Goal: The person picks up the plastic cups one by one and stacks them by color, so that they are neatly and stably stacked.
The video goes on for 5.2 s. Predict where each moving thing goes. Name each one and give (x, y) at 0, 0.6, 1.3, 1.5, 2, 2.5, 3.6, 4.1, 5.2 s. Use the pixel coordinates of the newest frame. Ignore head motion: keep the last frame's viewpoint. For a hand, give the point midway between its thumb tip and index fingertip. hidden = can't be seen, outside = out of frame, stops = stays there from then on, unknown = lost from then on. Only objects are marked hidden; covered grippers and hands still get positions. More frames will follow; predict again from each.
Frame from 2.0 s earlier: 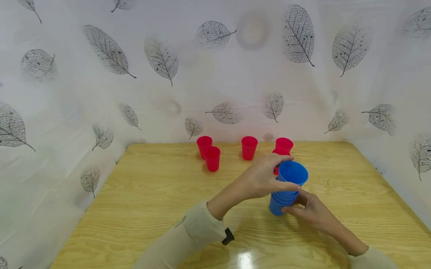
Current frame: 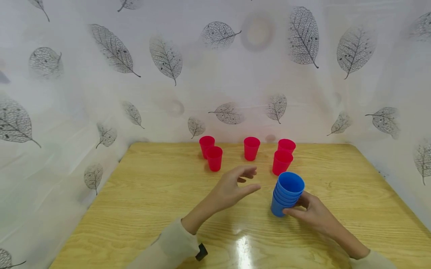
blue plastic cup: (290, 186) (288, 188) (294, 188) (298, 186) (310, 178) (320, 168) (323, 146) (323, 138) (322, 133)
stack of blue plastic cups: (283, 203) (283, 203) (286, 203) (291, 201) (301, 194) (310, 184) (315, 161) (314, 153) (314, 147)
red plastic cup: (214, 159) (214, 159) (214, 159) (214, 159) (214, 158) (214, 158) (214, 164) (215, 169) (216, 184)
left hand: (259, 177) (225, 175) (206, 167) (206, 163) (210, 157) (213, 155) (214, 159) (215, 166) (218, 181)
right hand: (284, 200) (282, 201) (287, 201) (291, 200) (301, 192) (311, 182) (315, 161) (315, 153) (317, 153)

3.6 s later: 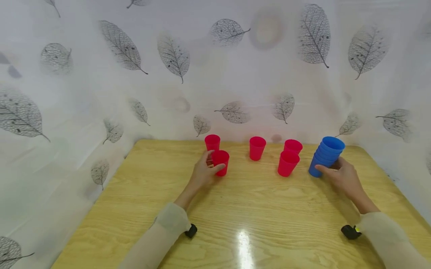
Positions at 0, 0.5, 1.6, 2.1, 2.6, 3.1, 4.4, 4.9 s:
blue plastic cup: (331, 147) (331, 140) (331, 134) stops
stack of blue plastic cups: (323, 162) (322, 155) (321, 149) stops
red plastic cup: (220, 163) (222, 169) (223, 183) (226, 189) (235, 194) (243, 199) stops
left hand: (219, 158) (221, 165) (223, 180) (226, 187) (235, 192) (245, 198) stops
right hand: (322, 162) (322, 155) (324, 155) (317, 164) (307, 163) (299, 163) (289, 159) (291, 160)

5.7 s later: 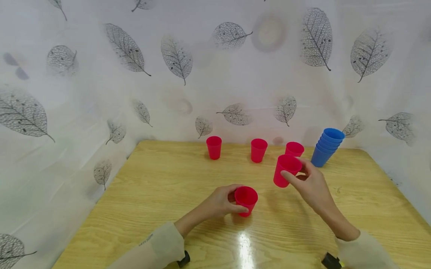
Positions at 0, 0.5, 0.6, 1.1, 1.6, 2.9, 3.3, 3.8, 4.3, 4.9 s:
red plastic cup: (287, 170) (277, 172) (274, 172) (260, 176) (248, 182) (246, 194) stops
right hand: (286, 166) (276, 168) (273, 169) (258, 173) (246, 180) (255, 185) (268, 180) (285, 175) (300, 172) (308, 164)

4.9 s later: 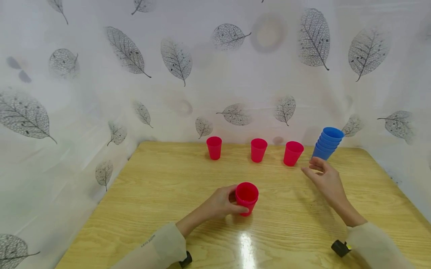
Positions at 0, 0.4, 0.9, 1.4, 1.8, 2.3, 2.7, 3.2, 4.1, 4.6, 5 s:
red plastic cup: (293, 153) (293, 153) (293, 153) (293, 153) (293, 153) (293, 154) (295, 157) (295, 161) (287, 178) (273, 181) (259, 178)
right hand: (307, 163) (307, 159) (304, 156) (297, 151) (292, 149) (291, 148) (293, 152) (294, 156) (285, 173) (271, 176) (257, 174)

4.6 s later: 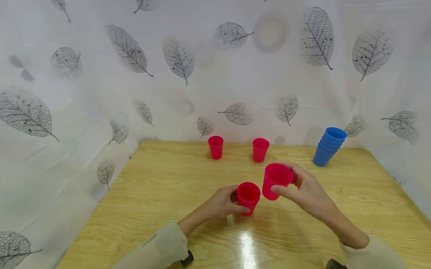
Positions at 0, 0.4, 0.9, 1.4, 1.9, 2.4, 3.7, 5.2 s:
red plastic cup: (276, 181) (262, 178) (250, 180) (253, 182) (249, 190) stops
right hand: (274, 176) (259, 174) (246, 175) (248, 178) (252, 179) (266, 173) (289, 156) (259, 145)

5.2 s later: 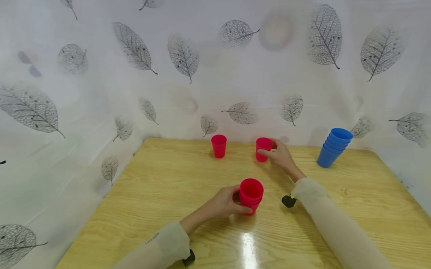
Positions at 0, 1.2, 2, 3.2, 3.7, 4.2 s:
red plastic cup: (263, 149) (275, 160) (286, 169) (270, 175) (256, 174) (256, 176)
right hand: (263, 145) (274, 155) (285, 166) (269, 170) (254, 170) (253, 173)

